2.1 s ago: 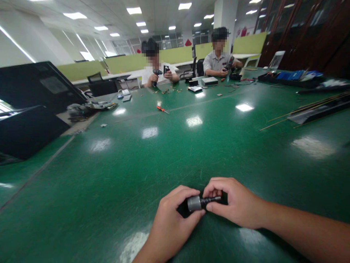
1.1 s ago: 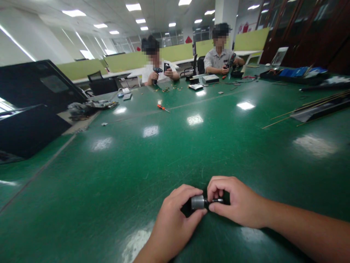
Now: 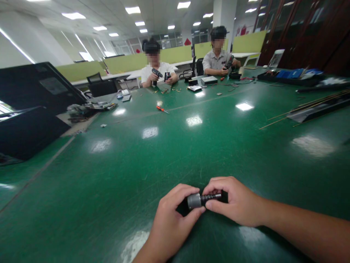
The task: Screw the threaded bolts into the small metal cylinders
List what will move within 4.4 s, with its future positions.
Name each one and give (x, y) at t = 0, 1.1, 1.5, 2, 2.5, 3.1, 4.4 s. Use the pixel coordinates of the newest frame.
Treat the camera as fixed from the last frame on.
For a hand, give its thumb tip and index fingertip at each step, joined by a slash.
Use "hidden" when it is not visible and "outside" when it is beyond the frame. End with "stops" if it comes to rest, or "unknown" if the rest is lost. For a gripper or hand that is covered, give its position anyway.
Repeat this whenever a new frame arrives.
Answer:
metal cylinder with black shaft: (196, 201) (195, 201) (195, 201) (198, 204) (198, 203) (197, 200) (181, 197)
small metal coil spring: (210, 197) (209, 197) (209, 197) (210, 199) (211, 200) (210, 197) (211, 186)
left hand: (201, 207)/(202, 195) (201, 208)/(202, 196) (202, 207)/(202, 196) (203, 211)/(206, 199) (204, 210)/(204, 198) (203, 207)/(202, 196) (188, 200)/(185, 190)
right hand: (208, 205)/(204, 202) (206, 202)/(204, 205) (207, 204)/(205, 204) (208, 204)/(205, 205) (211, 208)/(205, 203) (208, 204)/(203, 202) (211, 177)/(223, 199)

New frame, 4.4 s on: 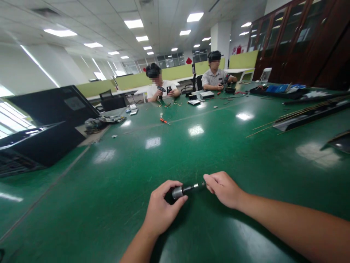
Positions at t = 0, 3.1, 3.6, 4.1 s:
metal cylinder with black shaft: (179, 192) hidden hidden outside
small metal coil spring: (203, 183) hidden hidden outside

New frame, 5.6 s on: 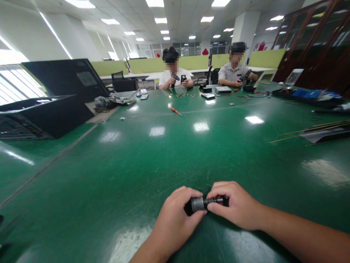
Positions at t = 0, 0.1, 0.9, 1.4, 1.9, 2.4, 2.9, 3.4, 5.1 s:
metal cylinder with black shaft: (199, 204) (199, 204) (196, 202) (196, 202) (195, 202) (193, 199) (191, 197) (189, 195) hidden
small metal coil spring: (212, 201) (212, 201) (211, 200) (211, 199) (213, 198) (212, 195) (213, 194) (215, 190) (210, 209)
left hand: (201, 210)/(204, 201) (201, 210)/(203, 201) (199, 209)/(201, 201) (198, 208)/(200, 199) (198, 207)/(199, 197) (196, 203)/(198, 194) (194, 201)/(196, 193) (193, 200)/(194, 189) (191, 251)/(194, 226)
right hand: (209, 207)/(208, 208) (209, 208)/(208, 208) (209, 206)/(208, 206) (209, 206)/(209, 206) (209, 204)/(208, 205) (208, 201)/(208, 201) (209, 199)/(210, 202) (212, 187)/(216, 199) (212, 214)/(208, 208)

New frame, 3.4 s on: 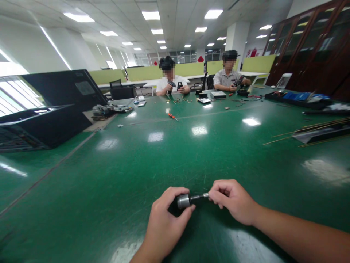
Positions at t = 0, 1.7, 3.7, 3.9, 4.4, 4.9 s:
metal cylinder with black shaft: (185, 200) hidden hidden outside (183, 204) (187, 201)
small metal coil spring: (211, 194) (206, 213) hidden outside (193, 202) (200, 199)
left hand: (190, 205)/(190, 193) (187, 256)/(189, 230) unknown
right hand: (208, 191)/(213, 203) (207, 218)/(204, 213) (201, 214)/(223, 220) (199, 205)/(220, 218) (196, 207)/(194, 188) (197, 206)/(195, 203)

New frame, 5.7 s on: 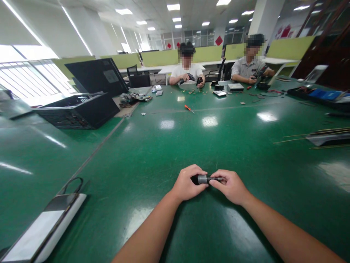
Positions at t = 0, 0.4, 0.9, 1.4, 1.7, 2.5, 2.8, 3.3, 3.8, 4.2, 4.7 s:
metal cylinder with black shaft: (203, 179) (203, 179) (202, 178) (202, 176) (201, 175) (189, 164) (152, 199) (117, 225) stops
small metal coil spring: (213, 179) (215, 178) (216, 177) (217, 175) (216, 173) (223, 167) (219, 173) (212, 193) (207, 202) (103, 217) (103, 223)
left hand: (207, 184)/(208, 177) (207, 184)/(208, 176) (207, 184)/(207, 174) (206, 182)/(207, 173) (206, 181)/(205, 172) (192, 170)/(190, 163) (157, 206)/(156, 196) (125, 234)/(105, 221) (207, 207)/(208, 200) (112, 217)/(106, 209) (103, 226)/(99, 221)
right hand: (210, 181)/(210, 182) (211, 181)/(211, 181) (213, 180)/(212, 179) (215, 177)/(214, 177) (215, 174)/(216, 178) (225, 162)/(228, 177) (221, 171)/(225, 182) (213, 196)/(211, 196) (217, 202)/(211, 206) (214, 200)/(206, 197) (214, 200)/(205, 195)

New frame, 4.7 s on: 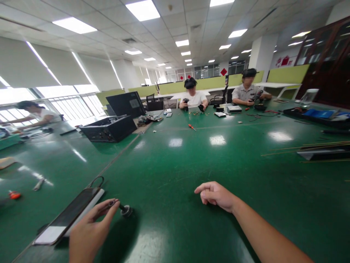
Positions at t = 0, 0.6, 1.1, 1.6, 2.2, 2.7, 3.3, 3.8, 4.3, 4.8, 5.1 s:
metal cylinder with black shaft: (126, 210) (127, 211) (145, 195) (193, 183) (195, 184) (196, 184) (195, 184) (195, 184) (194, 183) stops
small metal coil spring: (119, 204) (122, 207) (142, 194) (199, 181) (204, 184) (205, 184) (204, 184) (205, 184) (205, 183) (206, 181) (207, 180)
left hand: (119, 204)/(116, 203) (127, 208)/(125, 207) (152, 199)/(150, 191) (199, 188)/(201, 179) (199, 190)/(198, 181) (199, 190)/(199, 181) (199, 190)/(199, 182) (199, 191)/(198, 182) (199, 189)/(198, 181) (197, 188)/(197, 180) (198, 186)/(196, 180)
right hand: (200, 196)/(195, 194) (199, 197)/(195, 195) (202, 187)/(199, 184) (207, 187)/(203, 173) (204, 186)/(201, 183) (203, 186)/(202, 186) (203, 186)/(203, 186) (204, 186)/(204, 185) (204, 185)/(205, 185) stops

